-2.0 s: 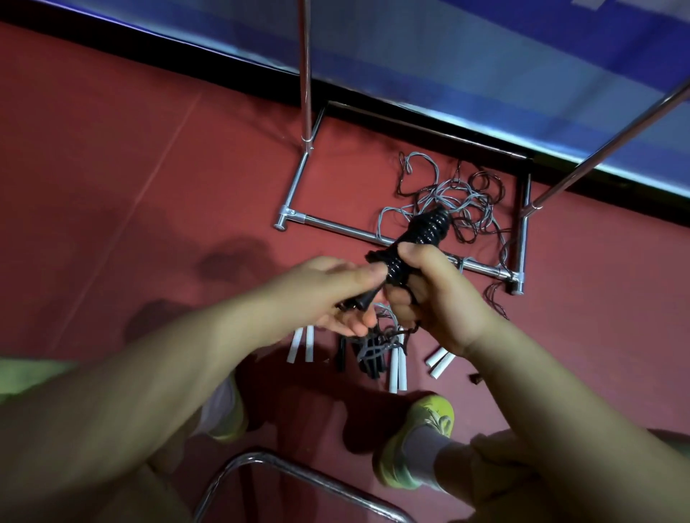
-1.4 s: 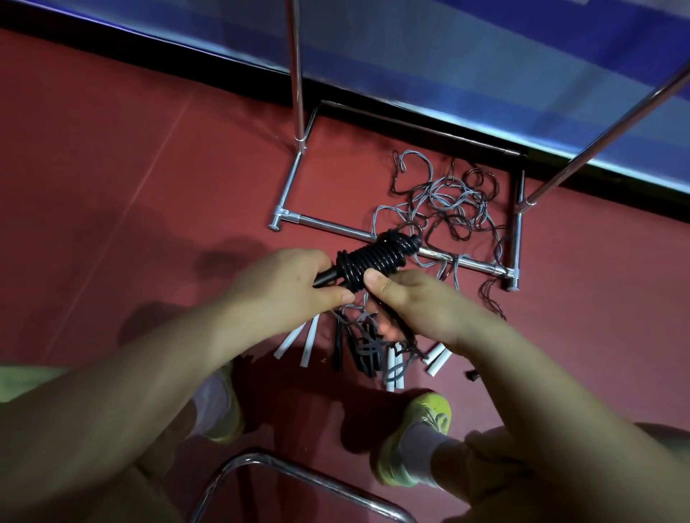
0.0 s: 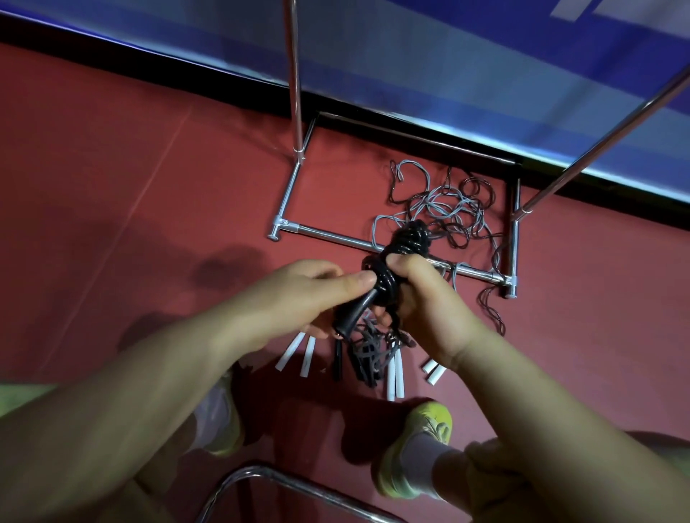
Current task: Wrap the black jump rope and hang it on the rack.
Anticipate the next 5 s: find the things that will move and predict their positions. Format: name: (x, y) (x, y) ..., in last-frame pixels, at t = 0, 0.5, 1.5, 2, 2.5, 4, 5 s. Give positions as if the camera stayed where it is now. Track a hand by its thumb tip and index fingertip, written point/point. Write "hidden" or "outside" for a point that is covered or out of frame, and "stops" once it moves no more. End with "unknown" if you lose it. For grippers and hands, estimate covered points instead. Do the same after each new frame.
black jump rope: (386, 272) (363, 272) (321, 207) (335, 212) (359, 212) (148, 66) hidden
gray jump rope with white handles: (350, 350) (352, 356) (341, 352) (319, 304) (339, 336) (389, 341) (366, 454)
left hand: (393, 279)/(364, 296) (375, 298)/(349, 298) (333, 231)/(322, 228) (342, 238)/(334, 229) (357, 241)/(356, 242) (161, 79)/(175, 98) unknown
right hand: (382, 262)/(369, 290) (362, 269)/(350, 307) (391, 273)/(385, 307) (387, 269)/(380, 266) (375, 275)/(361, 277) (384, 325)/(423, 312) (573, 77)/(491, 237)

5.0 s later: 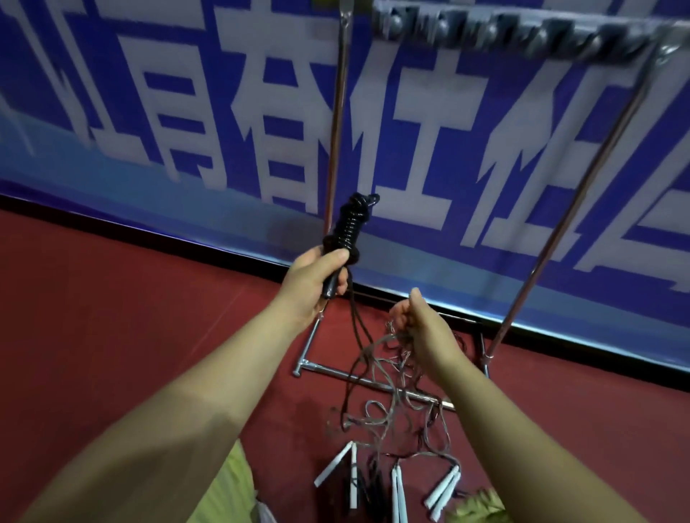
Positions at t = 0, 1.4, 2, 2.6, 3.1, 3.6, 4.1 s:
black jump rope: (345, 239) (383, 166) (372, 225) (384, 257) (369, 270) (387, 276) (383, 279)
gray jump rope with white handles: (367, 404) (340, 422) (388, 426) (381, 455) (380, 461) (375, 475) (380, 480)
left hand: (341, 252)/(345, 255) (385, 181)/(388, 189) (369, 250)/(370, 223) (375, 254)/(378, 285) (367, 294)/(340, 311) (386, 306)/(356, 314) (373, 275)/(343, 315)
right hand: (407, 287)/(397, 323) (404, 236)/(361, 259) (394, 227)/(377, 257) (389, 241)/(387, 279) (380, 276)/(369, 317) (388, 263)/(376, 316) (392, 274)/(373, 341)

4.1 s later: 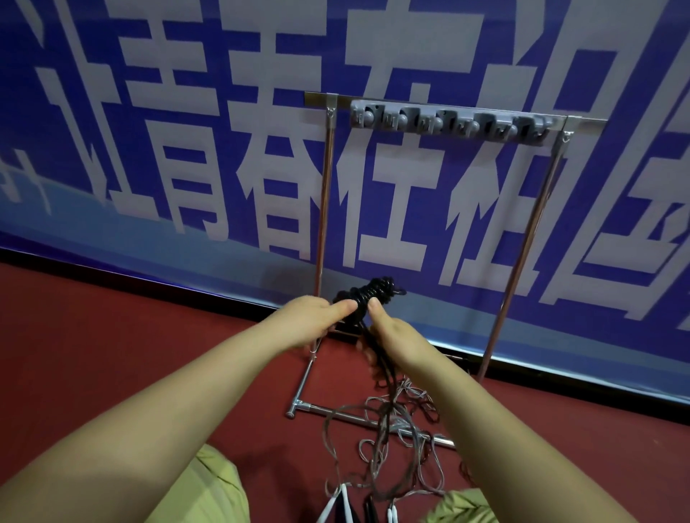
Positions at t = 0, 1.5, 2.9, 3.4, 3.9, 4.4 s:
black jump rope: (362, 300) (348, 307) (361, 317) (360, 331) (341, 309) (296, 302)
gray jump rope with white handles: (364, 458) (359, 436) (365, 416) (351, 422) (342, 415) (335, 387)
left hand: (355, 298)/(333, 330) (343, 312)/(316, 336) (354, 314)/(333, 340) (375, 348)/(370, 323) (348, 311)/(350, 307) (301, 297)/(311, 305)
right hand: (369, 295)/(357, 350) (366, 295)/(349, 345) (366, 302)/(333, 336) (360, 321)/(335, 332) (367, 367)/(358, 375) (386, 355)/(369, 343)

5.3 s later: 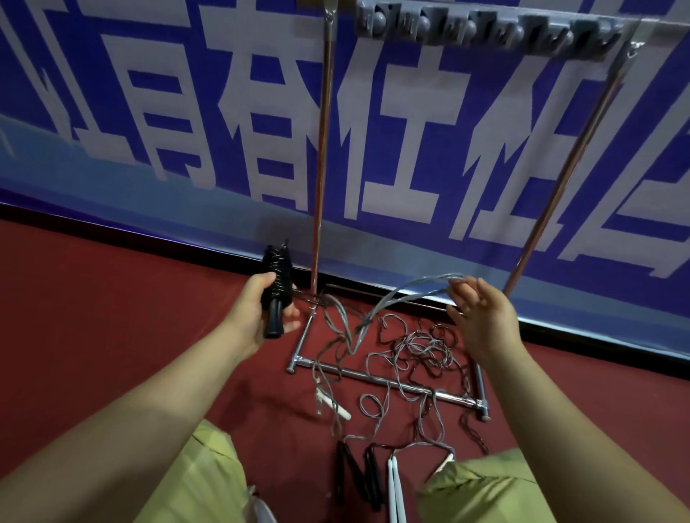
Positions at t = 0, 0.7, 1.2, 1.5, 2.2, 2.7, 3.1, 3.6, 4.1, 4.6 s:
black jump rope: (277, 285) (316, 247) (262, 275) (278, 274) (280, 276) (293, 260) (292, 262) (251, 307) (267, 292) (278, 286)
gray jump rope with white handles: (361, 329) (342, 341) (367, 310) (350, 344) (339, 364) (323, 355) (323, 358) (344, 318) (328, 343) (300, 376)
left hand: (275, 275)/(297, 290) (311, 234)/(338, 255) (263, 264)/(279, 281) (276, 264)/(295, 280) (277, 264)/(297, 281) (290, 246)/(314, 268) (293, 253)/(311, 273) (248, 295)/(262, 317) (263, 279)/(284, 299) (277, 279)/(301, 294)
right hand: (471, 282)/(457, 276) (351, 292)/(369, 320) (487, 284)/(478, 287) (438, 301)/(433, 311) (388, 300)/(380, 316) (386, 305)/(380, 306) (353, 285)/(345, 305) (456, 259)/(442, 264) (452, 320)/(445, 337) (372, 315)/(369, 323)

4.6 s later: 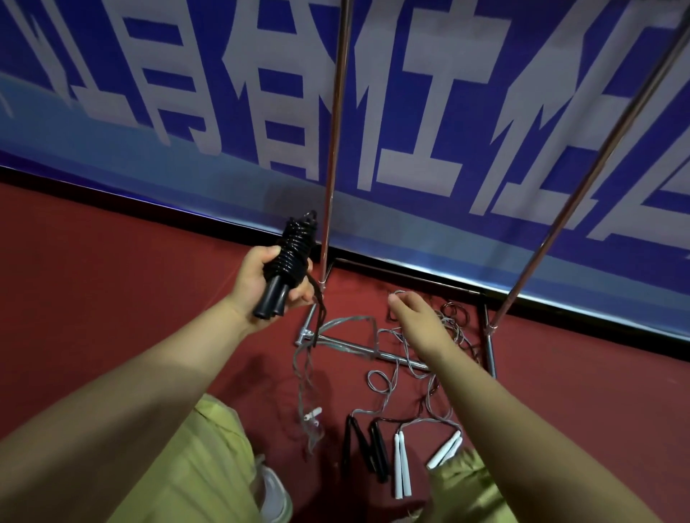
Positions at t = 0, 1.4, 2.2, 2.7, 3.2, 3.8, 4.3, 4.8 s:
black jump rope: (289, 262) (299, 217) (308, 224) (326, 256) (341, 243) (326, 266) (345, 245) (344, 249)
gray jump rope with white handles: (313, 361) (340, 348) (369, 342) (377, 353) (372, 351) (377, 359) (339, 435) (339, 435)
left hand: (287, 255)/(314, 271) (297, 206)/(335, 228) (306, 216)/(339, 236) (327, 254)/(354, 271) (342, 238)/(374, 256) (325, 254)/(356, 269) (340, 235)/(367, 256) (349, 239)/(379, 268)
right hand: (389, 294)/(385, 302) (356, 302)/(346, 302) (368, 278)/(373, 291) (404, 264)/(394, 293) (409, 268)/(404, 298) (416, 283)/(406, 301) (437, 263)/(422, 271) (391, 258)/(365, 290)

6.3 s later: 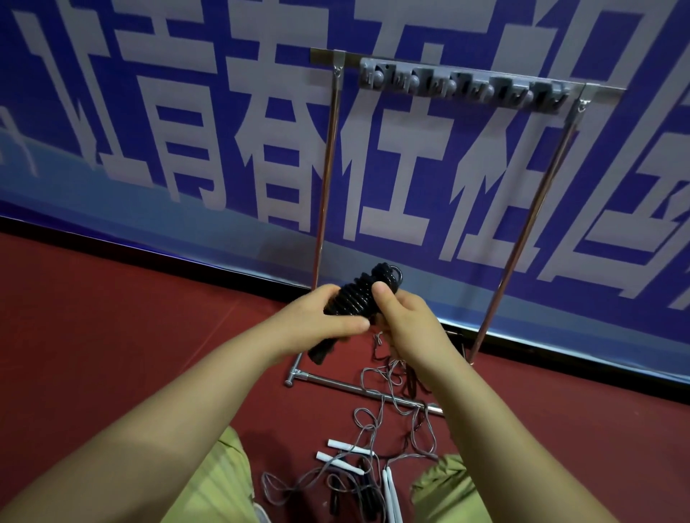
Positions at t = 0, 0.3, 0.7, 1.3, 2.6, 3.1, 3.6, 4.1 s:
black jump rope: (355, 303) (359, 308) (344, 312) (331, 325) (347, 334) (339, 344) (329, 330) (317, 337)
left hand: (373, 329)/(360, 306) (372, 324)/(362, 303) (358, 325)/(357, 297) (347, 329)/(344, 308) (346, 303)/(366, 306) (355, 346)/(372, 334) (361, 339)/(362, 305) (334, 320)/(348, 302)
right hand: (371, 279)/(375, 313) (373, 286)/(370, 321) (374, 290)/(371, 331) (394, 319)/(391, 301) (403, 247)/(397, 256) (409, 268)/(421, 263) (389, 301)/(394, 317) (389, 312)/(374, 320)

